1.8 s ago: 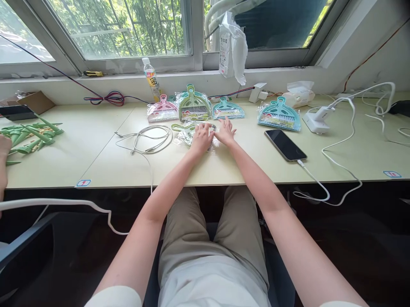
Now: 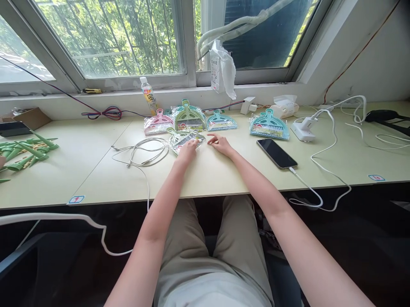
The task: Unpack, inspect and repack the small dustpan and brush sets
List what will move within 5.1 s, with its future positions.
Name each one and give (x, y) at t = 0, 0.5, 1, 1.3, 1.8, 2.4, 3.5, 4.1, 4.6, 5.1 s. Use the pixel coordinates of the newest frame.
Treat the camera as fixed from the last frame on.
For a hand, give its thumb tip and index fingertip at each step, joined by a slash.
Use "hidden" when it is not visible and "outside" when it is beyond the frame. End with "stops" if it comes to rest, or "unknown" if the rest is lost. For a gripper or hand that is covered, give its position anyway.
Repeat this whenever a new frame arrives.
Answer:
green dustpan and brush set in clear bag: (185, 141) (189, 142) (193, 145) (194, 145) (196, 146) (204, 129) (203, 124) (202, 126) (221, 111) (270, 120)
right hand: (214, 144)/(206, 136) (209, 144)/(210, 144) (204, 141)/(211, 142) (206, 145)/(210, 144) (204, 149)/(206, 143) (219, 132)/(223, 127) (213, 135)/(223, 133) (210, 138)/(217, 135) (230, 124)/(234, 123) (277, 128)/(283, 128)

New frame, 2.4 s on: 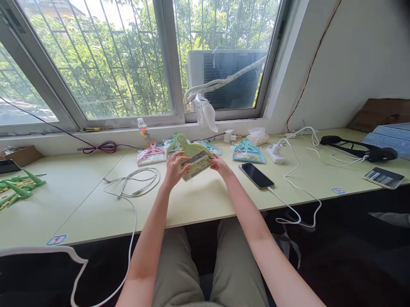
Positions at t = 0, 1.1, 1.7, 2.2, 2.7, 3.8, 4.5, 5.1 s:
green dustpan and brush set in clear bag: (193, 159) (190, 156) (190, 156) (204, 144) (247, 149) (245, 152) stops
left hand: (191, 166)/(189, 160) (179, 162)/(170, 154) (182, 163)/(181, 163) (166, 156)/(175, 154) (187, 162)/(190, 167) (191, 166)/(192, 178) (192, 168)/(192, 178) (193, 170)/(193, 178)
right hand: (206, 160)/(209, 156) (200, 163)/(209, 161) (199, 166)/(205, 163) (213, 154)/(218, 153) (255, 155)/(260, 154) (243, 159)/(239, 154) (244, 151)/(240, 153) (238, 155)/(241, 145)

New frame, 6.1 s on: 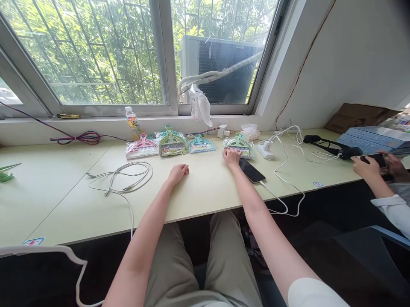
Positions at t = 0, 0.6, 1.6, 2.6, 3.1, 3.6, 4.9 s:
teal dustpan: (201, 144) (201, 144) (215, 195) (175, 148) (184, 148) (175, 159) (182, 159)
small teal brush: (201, 146) (201, 146) (212, 193) (176, 151) (185, 150) (177, 159) (183, 160)
yellow printed label card: hidden hidden (221, 205) (179, 163) (191, 160) (187, 165) (208, 162)
clear plastic bag: (202, 145) (202, 145) (218, 201) (173, 147) (178, 144) (153, 152) (127, 173)
left hand: (188, 165)/(188, 173) (188, 166)/(189, 174) (182, 164)/(183, 170) (160, 151)/(172, 152) (174, 152)/(177, 151) (146, 155)/(154, 150) (169, 155)/(169, 152)
right hand: (224, 150)/(225, 155) (219, 153)/(218, 148) (213, 176)/(214, 170) (187, 163)/(185, 162) (192, 156)/(195, 155) (184, 161)/(189, 158) (210, 161)/(210, 147)

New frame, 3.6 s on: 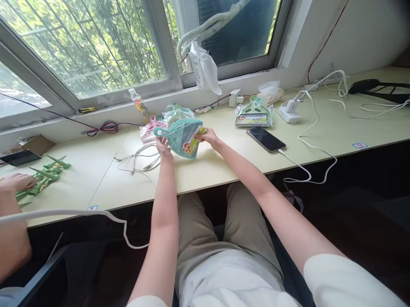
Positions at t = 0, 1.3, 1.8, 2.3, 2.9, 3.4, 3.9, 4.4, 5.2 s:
teal dustpan: (183, 136) (190, 135) (198, 142) (197, 147) (197, 146) (209, 145) stops
small teal brush: (184, 136) (192, 136) (199, 143) (220, 134) (222, 133) (213, 147) stops
yellow printed label card: (194, 141) (218, 136) (225, 130) stops
clear plastic bag: (161, 132) (143, 154) stops
left hand: (155, 136)/(162, 130) (176, 133)/(176, 130) (189, 134)/(189, 128) (182, 140)/(186, 142) (181, 143)/(179, 140) (188, 143)/(193, 137) (191, 144)/(197, 142) (192, 146)/(199, 144) (194, 146)/(199, 147)
right hand: (192, 137)/(196, 134) (221, 133)/(219, 119) (189, 134)/(194, 135) (214, 125)/(217, 126) (219, 126)/(221, 124) (205, 142)/(205, 139) (199, 144)/(198, 136) (203, 144)/(198, 136) (202, 145)/(200, 142)

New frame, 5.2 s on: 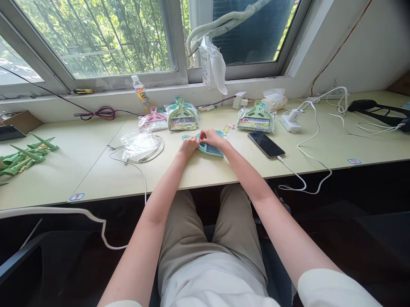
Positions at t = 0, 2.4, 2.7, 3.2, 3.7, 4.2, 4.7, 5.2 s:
teal dustpan: (210, 144) hidden (196, 131) (197, 132) (193, 124) (194, 125) (201, 122) (202, 124)
small teal brush: (210, 146) hidden (196, 133) (197, 133) (193, 124) (194, 125) (201, 122) (202, 124)
yellow printed label card: (228, 130) (198, 134) (196, 138) (198, 141) (198, 132) (200, 132) (206, 127) (207, 127)
right hand: (201, 143)/(199, 140) (199, 138)/(198, 129) (201, 137)/(197, 135) (203, 132)/(202, 131) (197, 129)/(200, 128) (199, 130)/(203, 131) (206, 127)/(209, 128) (206, 128)/(210, 129)

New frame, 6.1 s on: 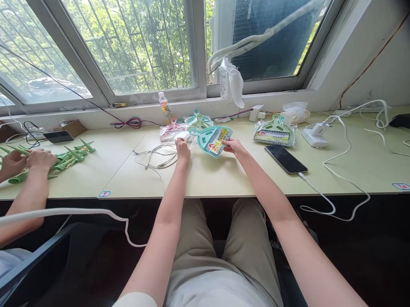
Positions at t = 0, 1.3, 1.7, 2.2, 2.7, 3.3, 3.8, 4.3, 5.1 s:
teal dustpan: (213, 140) (212, 137) (214, 134) (214, 134) (214, 135) (216, 137) (217, 136) (219, 136) (218, 125)
small teal brush: (213, 140) (212, 137) (214, 134) (214, 134) (214, 135) (216, 137) (217, 136) (219, 137) (218, 127)
clear plastic bag: (186, 136) (196, 124) (198, 121) (203, 125) (204, 126) (207, 127) (211, 127) (215, 128) (218, 120)
left hand: (186, 147)/(191, 141) (199, 138)/(202, 135) (199, 134)/(206, 135) (206, 140)/(209, 141) (211, 148)/(210, 142) (215, 152)/(214, 145) (213, 145)/(213, 141) (214, 151)/(212, 141) (215, 143)/(219, 140)
right hand: (221, 141)/(222, 141) (215, 140)/(219, 140) (216, 138)/(220, 138) (217, 139)/(221, 139) (218, 142)/(223, 141) (223, 135)/(227, 134) (225, 136)/(229, 134) (230, 132)/(230, 134) (223, 134)/(229, 128)

